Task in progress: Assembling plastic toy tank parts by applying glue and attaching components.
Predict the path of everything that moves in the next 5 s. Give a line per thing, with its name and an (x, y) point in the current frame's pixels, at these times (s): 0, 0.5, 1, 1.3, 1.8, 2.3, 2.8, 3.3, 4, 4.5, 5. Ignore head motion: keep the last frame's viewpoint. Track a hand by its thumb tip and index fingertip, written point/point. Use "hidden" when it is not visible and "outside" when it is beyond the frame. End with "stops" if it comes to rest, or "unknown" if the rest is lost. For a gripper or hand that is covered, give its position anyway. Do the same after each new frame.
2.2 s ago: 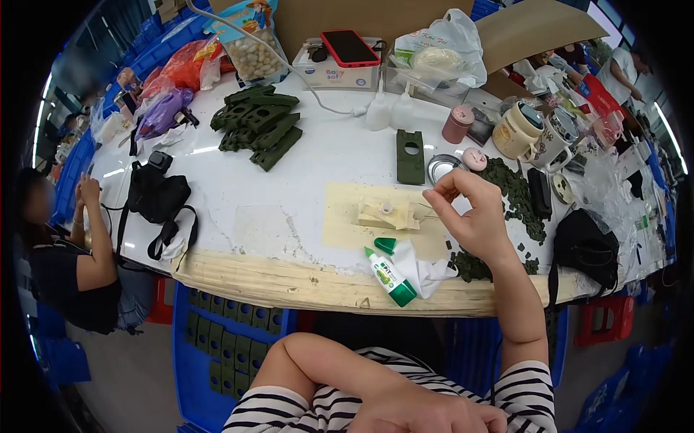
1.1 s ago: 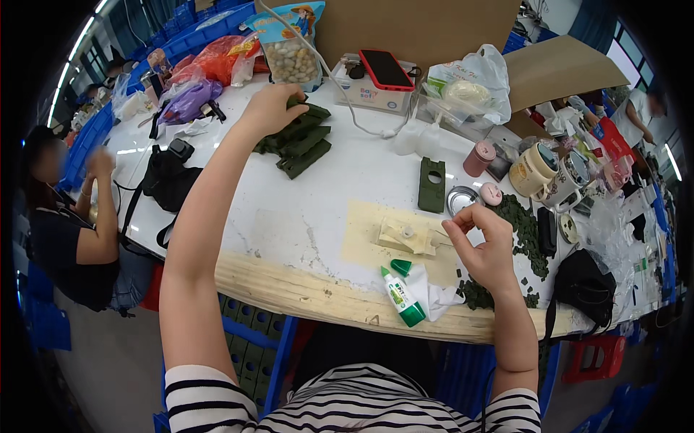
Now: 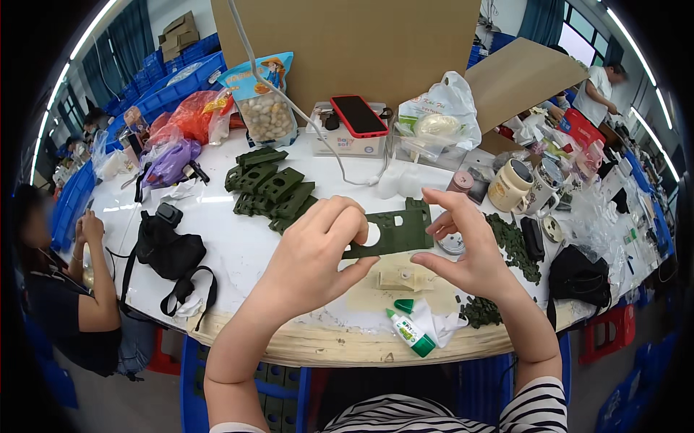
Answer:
green plastic tank hull: (383, 232) (397, 235) (367, 216) (367, 219) (365, 221) (394, 246) (401, 261) stops
white and green glue bottle: (411, 333) (411, 333) (411, 333) (410, 330) (442, 335) (563, 239) (473, 242) (469, 244) stops
left hand: (368, 256)/(351, 239) (405, 273)/(394, 204) (369, 229)/(356, 189) (372, 229)/(360, 191) (379, 238)/(368, 193) (407, 275)/(403, 224) (411, 291)/(406, 242) stops
right hand: (421, 253)/(426, 205) (416, 271)/(430, 225) (480, 251)/(481, 246) (431, 336)/(421, 327) (426, 330)/(446, 318) (591, 244)/(559, 223) (465, 250)/(456, 234) (461, 252)/(454, 236) stops

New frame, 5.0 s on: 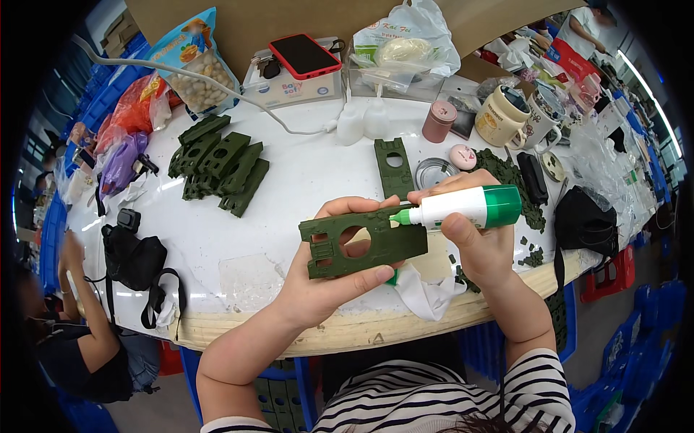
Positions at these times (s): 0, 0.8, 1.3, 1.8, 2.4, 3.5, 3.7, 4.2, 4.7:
green plastic tank hull: (364, 240) (363, 238) (363, 239) (362, 232) (401, 265) stops
white and green glue bottle: (460, 209) (459, 211) (459, 211) (460, 201) (469, 211) (448, 224) (447, 224) (452, 221) (453, 225)
right hand: (445, 221)/(436, 192) (435, 227)/(427, 199) (432, 229)/(427, 201) (468, 201)/(445, 184) (470, 221)/(450, 185) (427, 242)/(424, 206) (427, 242)/(424, 208) (444, 238)/(432, 200) (433, 244)/(429, 209)

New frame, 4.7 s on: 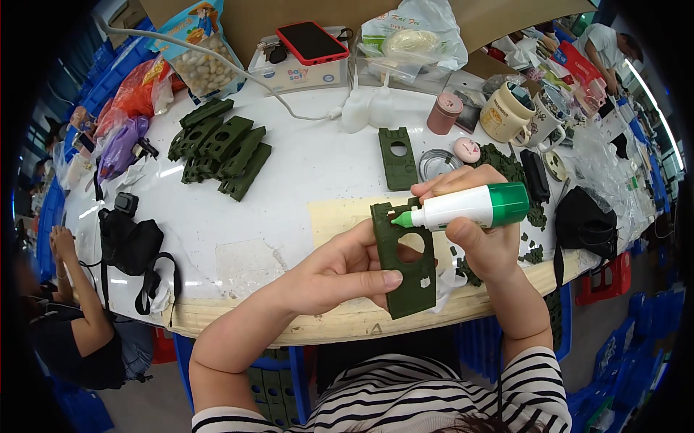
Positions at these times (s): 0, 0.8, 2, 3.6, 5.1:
white and green glue bottle: (464, 208) hidden (492, 189) (487, 189) (487, 191)

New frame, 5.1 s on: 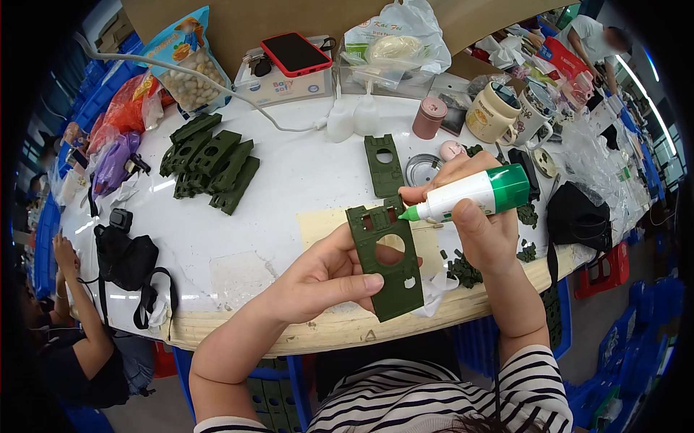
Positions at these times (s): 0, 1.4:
green plastic tank hull: (386, 259) (304, 184)
white and green glue bottle: (468, 195) (347, 323)
left hand: (382, 279)/(390, 218) (285, 191)/(302, 142)
right hand: (448, 211)/(442, 189) (369, 317)/(339, 316)

